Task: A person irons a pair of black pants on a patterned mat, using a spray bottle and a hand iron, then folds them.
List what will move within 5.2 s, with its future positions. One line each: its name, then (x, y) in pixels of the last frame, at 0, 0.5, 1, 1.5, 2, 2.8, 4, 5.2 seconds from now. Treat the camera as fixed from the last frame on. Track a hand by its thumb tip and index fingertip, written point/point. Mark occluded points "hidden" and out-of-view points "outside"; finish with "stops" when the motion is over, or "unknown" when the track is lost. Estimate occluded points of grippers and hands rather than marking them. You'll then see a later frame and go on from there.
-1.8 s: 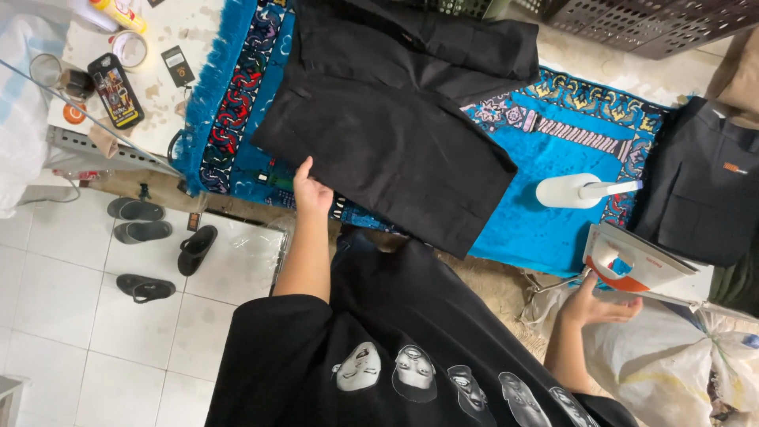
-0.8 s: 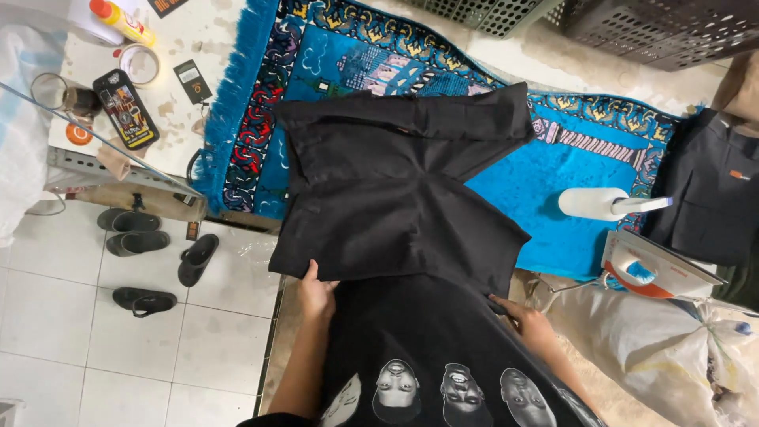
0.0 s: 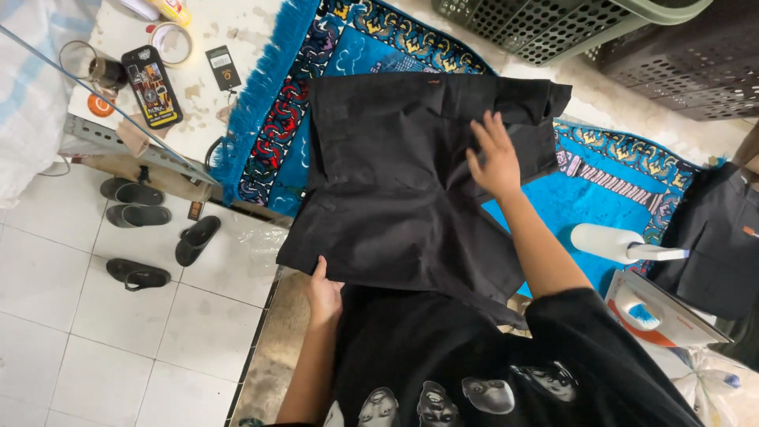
black short pants: (415, 190) (415, 188) (417, 183) (425, 180) (428, 184) (456, 137) (434, 121) (425, 170)
left hand: (324, 253)/(325, 252) (323, 254)/(323, 257) (319, 253)/(325, 254) (323, 244)/(323, 241) (327, 240)/(315, 231) (315, 143)/(300, 131) (330, 134)/(290, 133) (340, 142)/(333, 116)
right hand: (470, 152)/(473, 121) (497, 160)/(492, 170) (490, 128)/(512, 104) (488, 309)/(480, 284) (543, 315)/(517, 298) (624, 142)/(637, 135) (542, 143)/(571, 134) (485, 143)/(497, 112)

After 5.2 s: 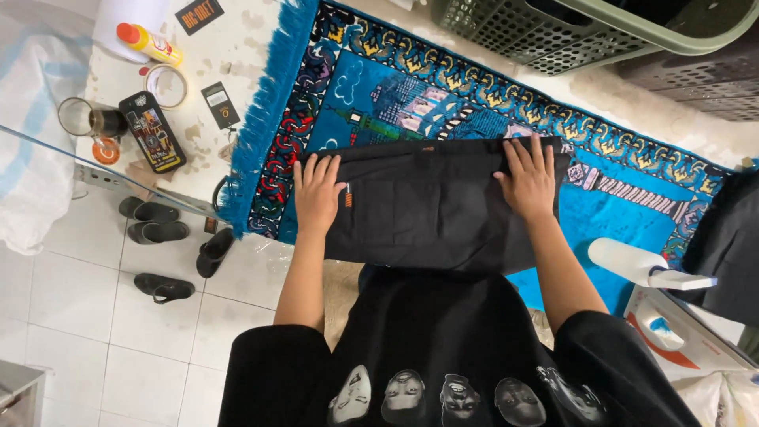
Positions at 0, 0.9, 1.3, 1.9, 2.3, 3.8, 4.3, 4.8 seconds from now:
left hand: (345, 181)/(336, 156) (390, 170)/(371, 142) (382, 170)/(360, 143) (424, 249)/(422, 224) (413, 251)/(414, 230) (474, 288)/(460, 289) (465, 267)/(472, 246) (477, 313)/(489, 283)
right hand: (495, 171)/(506, 140) (501, 160)/(508, 131) (540, 153)/(553, 130) (491, 249)/(501, 220) (542, 242)/(557, 220) (554, 235)/(571, 227) (503, 245)/(517, 218) (629, 254)/(708, 300)

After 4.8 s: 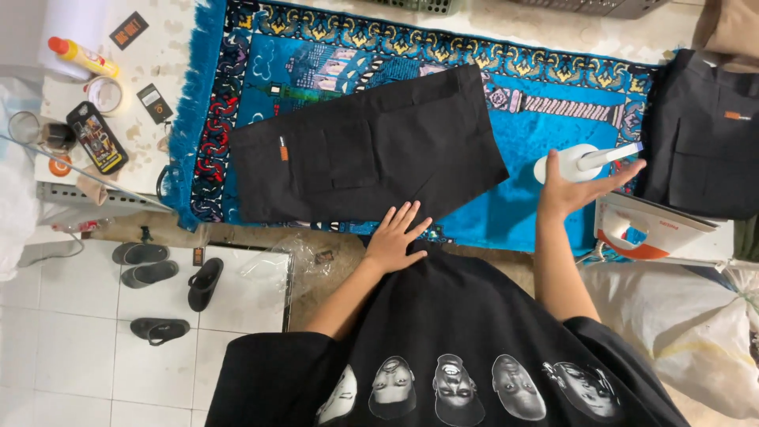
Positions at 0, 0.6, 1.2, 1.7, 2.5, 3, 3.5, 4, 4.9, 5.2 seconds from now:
white spray bottle: (581, 163) (488, 244) (502, 237) (526, 214) (589, 127) stops
white and orange iron: (650, 231) (650, 231) (650, 231) (650, 231) (650, 231) (653, 223) (426, 209) (409, 196) (461, 170) (408, 211)
left hand: (428, 251)/(432, 217) (367, 244)/(356, 216) (386, 239)/(376, 211) (407, 246)/(413, 216) (376, 234)/(378, 220) (352, 222)/(356, 208) (382, 177)/(387, 151) (357, 149)/(367, 131) stops
right hand: (555, 146)/(641, 166) (463, 248)/(467, 232) (489, 225)/(492, 217) (527, 192)/(539, 177) (535, 192)/(582, 181) (632, 227)/(639, 227) (431, 207)/(435, 205) (408, 196)/(423, 197) (466, 154)/(474, 171) (405, 205)/(419, 216)

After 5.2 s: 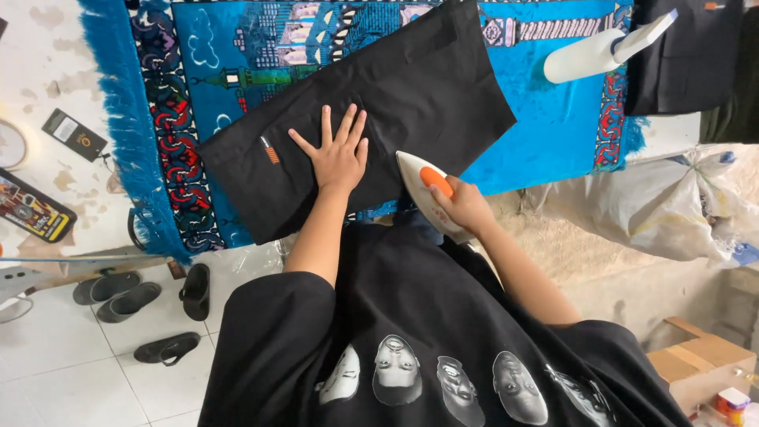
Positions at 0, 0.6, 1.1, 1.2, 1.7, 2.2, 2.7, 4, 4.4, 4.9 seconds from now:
white and orange iron: (434, 193) (464, 128) (450, 136) (453, 133) (449, 163) (452, 179) (447, 170) (454, 132) (443, 164) (462, 153)
left hand: (362, 140)/(365, 113) (363, 140)/(364, 114) (375, 183)/(381, 154) (376, 183)/(381, 153) (376, 183)/(383, 154) (374, 183)/(379, 151) (370, 210)/(382, 187) (303, 224)/(312, 200) (295, 225)/(313, 200) (291, 229)/(312, 199)
right hand: (431, 190)/(443, 193) (478, 97)/(476, 117) (467, 108)/(467, 127) (470, 104)/(469, 120) (451, 143)/(460, 163) (467, 197)/(464, 184) (463, 183)/(456, 172) (462, 133)/(466, 119) (460, 171)/(463, 164) (469, 161)/(470, 147)

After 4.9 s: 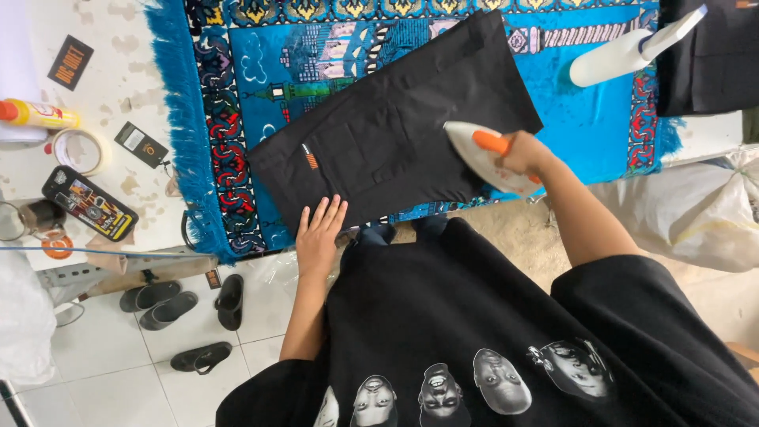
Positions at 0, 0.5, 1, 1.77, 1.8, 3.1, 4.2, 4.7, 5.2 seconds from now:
black short pants: (397, 130) (397, 130) (397, 130) (397, 130) (397, 130) (402, 137) (410, 151) (427, 164) (400, 133)
white and orange iron: (490, 154) (504, 123) (458, 154) (520, 153) (525, 157) (690, 136) (679, 136) stops
left hand: (325, 230)/(346, 201) (326, 232)/(345, 202) (327, 233)/(344, 201) (308, 237)/(315, 201) (306, 238)/(311, 202) (387, 187)/(361, 210) (365, 196)/(354, 194) (343, 146)/(354, 156) (374, 146)/(369, 123)
right hand: (497, 163)/(497, 150) (507, 118)/(520, 111) (466, 161)/(467, 143) (531, 155)/(532, 143) (537, 160)/(539, 148) (646, 138)/(664, 143) (542, 148)/(517, 150) (555, 96)/(544, 86) (513, 82)/(502, 80)

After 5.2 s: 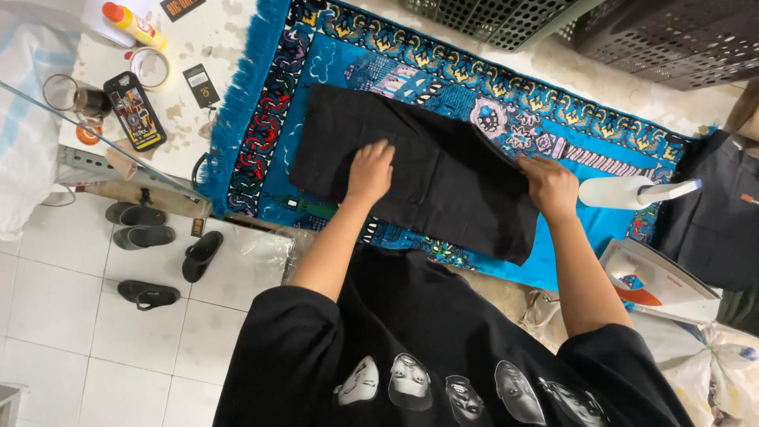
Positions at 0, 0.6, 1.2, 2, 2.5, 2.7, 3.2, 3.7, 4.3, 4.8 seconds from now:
black short pants: (417, 170) (421, 182) (419, 184) (420, 186) (420, 184) (419, 182) (420, 180) (418, 178) (423, 176) (389, 160)
left hand: (389, 168)/(393, 148) (368, 142)/(392, 126) (374, 153)/(378, 131) (445, 169)/(440, 133) (429, 153)/(427, 120) (451, 185)/(463, 160) (453, 183)/(468, 160) (456, 207)/(459, 181) (443, 212)/(448, 187) (410, 190)/(424, 189)
right hand: (525, 168)/(518, 162) (530, 207)/(514, 189) (477, 179)/(493, 154) (471, 162)/(483, 142) (431, 157)/(437, 130) (464, 164)/(474, 138) (536, 206)/(566, 197) (503, 236)/(519, 247) (508, 229)/(517, 225) (411, 213)/(418, 184)

